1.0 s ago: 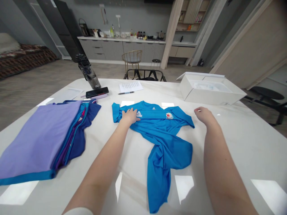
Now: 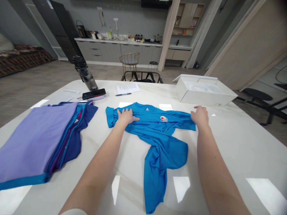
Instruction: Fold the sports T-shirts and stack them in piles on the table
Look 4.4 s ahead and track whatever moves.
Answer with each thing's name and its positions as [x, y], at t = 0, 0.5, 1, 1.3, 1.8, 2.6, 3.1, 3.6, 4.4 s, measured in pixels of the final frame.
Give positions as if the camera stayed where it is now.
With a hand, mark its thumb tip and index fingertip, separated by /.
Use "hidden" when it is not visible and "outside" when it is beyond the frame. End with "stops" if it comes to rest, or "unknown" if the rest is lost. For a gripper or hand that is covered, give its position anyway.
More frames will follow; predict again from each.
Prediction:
bright blue sports T-shirt: [157, 135] [157, 136] [157, 135] [157, 136] [157, 135] [156, 134] [155, 131] [156, 131] [153, 126]
left hand: [139, 117]/[133, 110] [139, 116]/[138, 115] [133, 110]/[131, 108] [131, 107]/[130, 107] [129, 99]/[129, 98] [134, 102]/[132, 98] [116, 105]/[112, 100] [127, 105]/[124, 101] [159, 137]/[161, 133]
right hand: [190, 112]/[191, 109] [163, 119]/[164, 119] [162, 118]/[163, 117] [165, 111]/[166, 113] [169, 99]/[171, 100] [166, 99]/[166, 96] [175, 107]/[178, 105] [177, 107]/[180, 104] [161, 136]/[163, 132]

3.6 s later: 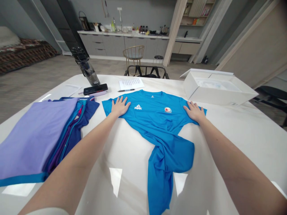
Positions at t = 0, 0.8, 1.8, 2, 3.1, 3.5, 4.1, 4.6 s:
bright blue sports T-shirt: [160, 130] [157, 123] [151, 136] [147, 137] [150, 151] [152, 151] [152, 145] [152, 140]
left hand: [130, 102]/[126, 98] [163, 138]/[166, 134] [122, 180]/[128, 180] unknown
right hand: [184, 106]/[187, 102] [166, 137]/[168, 133] [167, 173]/[161, 165] [159, 188]/[154, 177] outside outside/[207, 212] [196, 214]/[203, 187] [175, 164]/[184, 150]

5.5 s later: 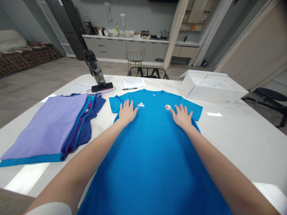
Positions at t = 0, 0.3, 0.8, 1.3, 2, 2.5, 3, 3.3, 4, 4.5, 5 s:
bright blue sports T-shirt: [154, 135] [154, 135] [154, 135] [154, 135] [155, 130] [154, 126] [156, 127] [159, 125] [146, 126] [143, 124] [145, 123]
left hand: [138, 108]/[131, 101] [130, 98]/[124, 96] [131, 99]/[125, 94] [141, 96]/[136, 93] [162, 97]/[163, 94] [172, 93]/[172, 93] [172, 92]/[172, 93] [169, 91]/[170, 92] [158, 100]/[154, 99] [148, 97]/[148, 99] [141, 88]/[142, 90]
right hand: [172, 109]/[176, 105] [179, 100]/[183, 100] [178, 100]/[186, 99] [165, 99]/[169, 96] [188, 101]/[189, 101] [199, 106]/[201, 108] [201, 105]/[201, 108] [191, 94]/[192, 99] [166, 97]/[163, 93] [162, 94]/[162, 93] [166, 90]/[166, 90]

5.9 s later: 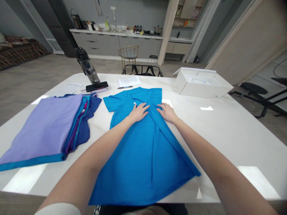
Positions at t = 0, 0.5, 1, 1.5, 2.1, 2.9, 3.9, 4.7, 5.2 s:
bright blue sports T-shirt: [141, 128] [139, 128] [139, 132] [138, 140] [138, 140] [139, 140] [140, 132] [137, 129] [138, 124]
left hand: [148, 113]/[150, 106] [158, 130]/[160, 128] [168, 143]/[171, 139] [172, 160]/[174, 157] [167, 178]/[171, 173] [159, 203]/[161, 195] [156, 175]/[153, 169] [123, 109]/[124, 107] [108, 98]/[108, 97]
right hand: [157, 109]/[157, 106] [164, 139]/[163, 134] [188, 163]/[183, 156] [175, 186]/[178, 170] [182, 184]/[182, 178] [188, 198]/[179, 188] [173, 167]/[176, 167] [143, 109]/[143, 110] [126, 92]/[126, 90]

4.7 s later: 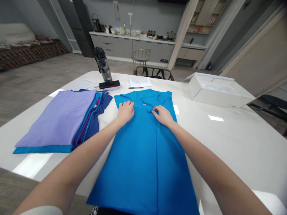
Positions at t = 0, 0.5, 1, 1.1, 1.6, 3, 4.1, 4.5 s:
bright blue sports T-shirt: [144, 130] [145, 125] [145, 122] [144, 121] [153, 123] [154, 123] [154, 127] [156, 130]
left hand: [133, 108]/[134, 107] [119, 96]/[118, 96] [127, 94]/[126, 95] [133, 91]/[131, 92] [161, 96]/[160, 96] [150, 91]/[150, 92] [155, 112]/[157, 110] [149, 131]/[148, 128]
right hand: [153, 111]/[153, 112] [136, 92]/[136, 90] [138, 89]/[137, 90] [141, 88]/[140, 88] [157, 92]/[157, 92] [165, 101]/[164, 101] [164, 111]/[164, 109] [155, 130]/[153, 127]

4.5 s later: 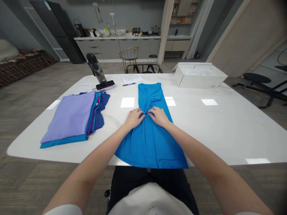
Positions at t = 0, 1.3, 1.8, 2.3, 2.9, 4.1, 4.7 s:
bright blue sports T-shirt: [151, 115] [155, 117] [156, 121] [156, 119] [156, 119] [156, 116] [155, 108]
left hand: [144, 116]/[144, 114] [153, 147]/[152, 144] [161, 162]/[159, 166] [144, 153]/[153, 156] [140, 162]/[146, 166] [145, 129]/[144, 127] [146, 113]/[145, 113]
right hand: [149, 114]/[148, 112] [158, 130]/[155, 128] [161, 140]/[157, 140] [167, 147]/[162, 145] [174, 161]/[170, 161] [178, 130]/[178, 129] [168, 114]/[171, 117]

